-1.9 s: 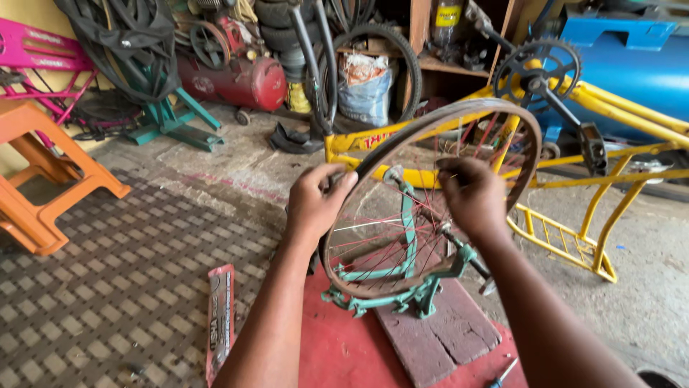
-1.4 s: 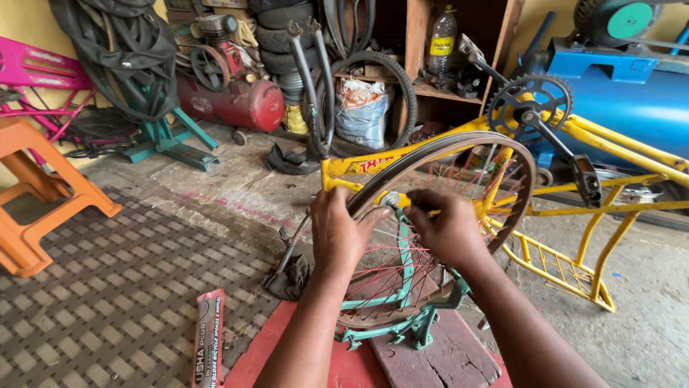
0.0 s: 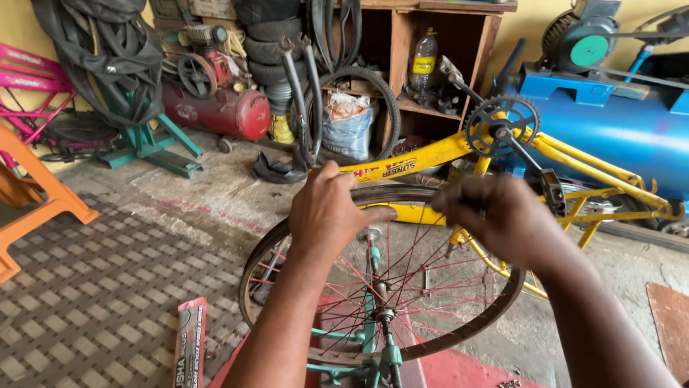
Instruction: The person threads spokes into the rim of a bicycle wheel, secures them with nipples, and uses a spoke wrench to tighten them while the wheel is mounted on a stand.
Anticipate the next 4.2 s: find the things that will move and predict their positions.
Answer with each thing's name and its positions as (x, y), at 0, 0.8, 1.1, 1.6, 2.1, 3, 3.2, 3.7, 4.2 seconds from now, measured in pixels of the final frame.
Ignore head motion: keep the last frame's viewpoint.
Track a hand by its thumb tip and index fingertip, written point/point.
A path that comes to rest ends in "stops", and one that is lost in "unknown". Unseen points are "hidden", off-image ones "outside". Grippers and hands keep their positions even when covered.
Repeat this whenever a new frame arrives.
left hand: (391, 219)/(351, 188) (415, 223)/(409, 211) (408, 214)/(416, 209) (412, 217)/(417, 223) (413, 210)/(412, 222) (415, 210)/(414, 231) (415, 211)/(414, 231) (415, 211)/(413, 231) (402, 208)/(401, 207)
right hand: (449, 211)/(438, 208) (438, 183)/(429, 179) (426, 192)/(418, 185) (420, 192)/(409, 193) (417, 195)/(408, 195) (418, 199)/(410, 191) (417, 199)/(408, 193) (417, 197)/(408, 196) (411, 194)/(404, 188)

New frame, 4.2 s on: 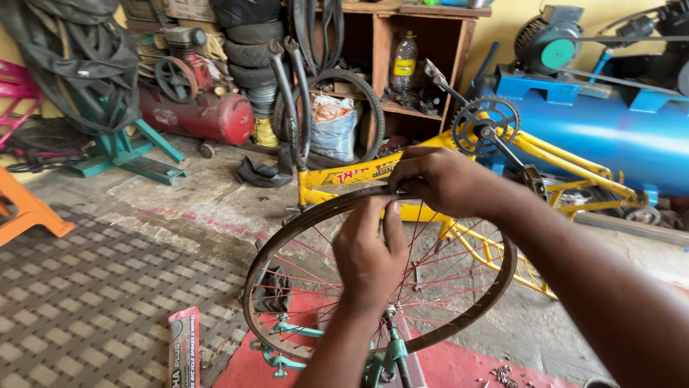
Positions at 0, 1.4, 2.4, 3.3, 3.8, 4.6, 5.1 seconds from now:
bicycle wheel with red spokes: (379, 277) (380, 262) (380, 262) (378, 264) (374, 270) hidden hidden
left hand: (394, 205)/(392, 204) (363, 176)/(370, 176) (358, 176)/(365, 176) (366, 177)/(373, 177) (329, 145)/(337, 146) outside outside
right hand: (400, 191)/(394, 186) (380, 191)/(368, 189) (376, 191)/(364, 189) (376, 188)/(366, 188) (412, 195)/(412, 188) outside outside

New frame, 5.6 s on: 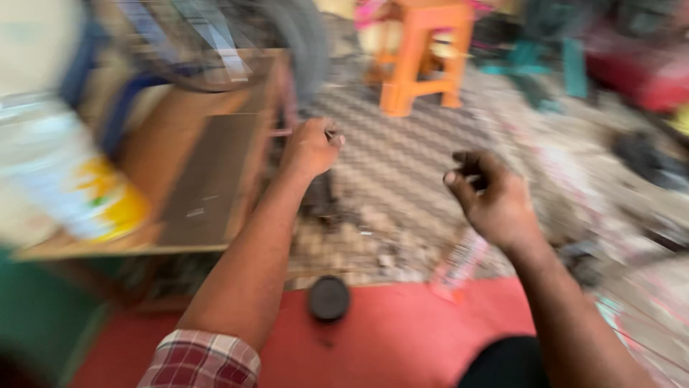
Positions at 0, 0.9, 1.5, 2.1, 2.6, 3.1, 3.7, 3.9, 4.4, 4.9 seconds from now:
left hand: (343, 136)/(335, 129) outside outside outside outside outside outside outside outside outside

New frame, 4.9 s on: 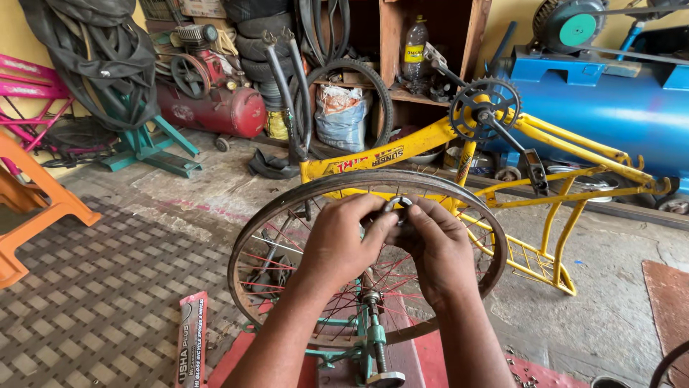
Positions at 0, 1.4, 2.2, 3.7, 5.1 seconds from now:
bicycle wheel with red spokes: (367, 259) (361, 264) (373, 264) (376, 258) (381, 254)
round metal spoke wrench: (398, 210) (372, 213) (332, 224) (351, 221) (352, 221)
left hand: (395, 215)/(386, 207) (346, 196)/(351, 187) (243, 219)/(247, 202) (251, 244)/(245, 226) (257, 247)/(261, 217)
right hand: (417, 210)/(406, 201) (401, 213)/(382, 213) (373, 215)/(356, 216) (386, 213)/(372, 214) (382, 214)/(368, 215)

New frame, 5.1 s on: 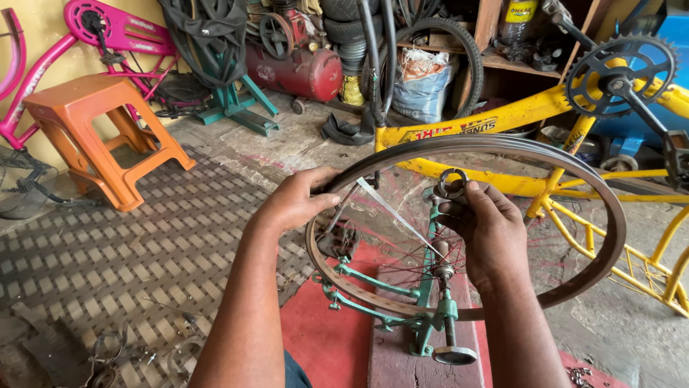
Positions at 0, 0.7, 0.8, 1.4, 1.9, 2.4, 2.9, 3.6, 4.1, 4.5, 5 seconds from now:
round metal spoke wrench: (453, 183) (464, 182) (465, 184) (416, 190) (365, 175) (365, 171) (367, 176) (370, 174) (371, 178) stops
left hand: (340, 201)/(347, 174) (348, 187)/(350, 158) (341, 176)/(345, 153) (340, 178)/(345, 166) (348, 169)/(349, 153) (348, 168)/(352, 154) (352, 170)/(357, 156) (355, 169)/(359, 156) (356, 170)/(359, 158) (354, 170)/(357, 157) (351, 171)/(353, 161)
right hand: (476, 185)/(459, 185) (487, 185)/(472, 185) (488, 187)/(473, 186) (429, 198)/(418, 204) (360, 188)/(367, 181) (360, 184)/(376, 163) (360, 182)/(380, 159) (362, 185)/(387, 155) (362, 184)/(381, 170) (366, 187)/(368, 185) (358, 177)/(372, 162)

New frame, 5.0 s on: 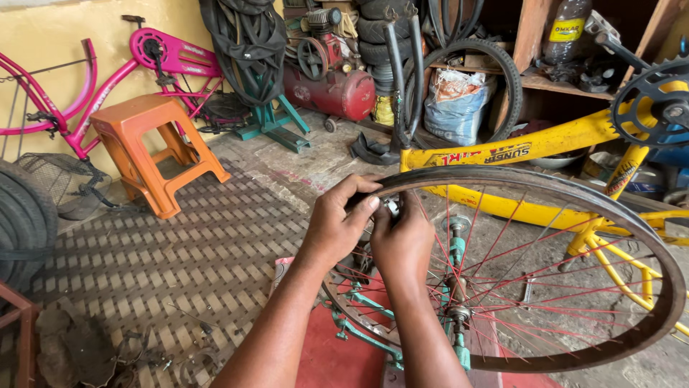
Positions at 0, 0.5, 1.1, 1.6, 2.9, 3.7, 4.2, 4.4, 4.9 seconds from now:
right hand: (381, 205)/(397, 189) (386, 206)/(394, 184) (381, 214)/(385, 209) (376, 217)/(394, 192) (390, 215)/(395, 199) (379, 218)/(404, 193) (391, 210)/(404, 198) (377, 223)/(389, 214) (390, 206)/(399, 189)

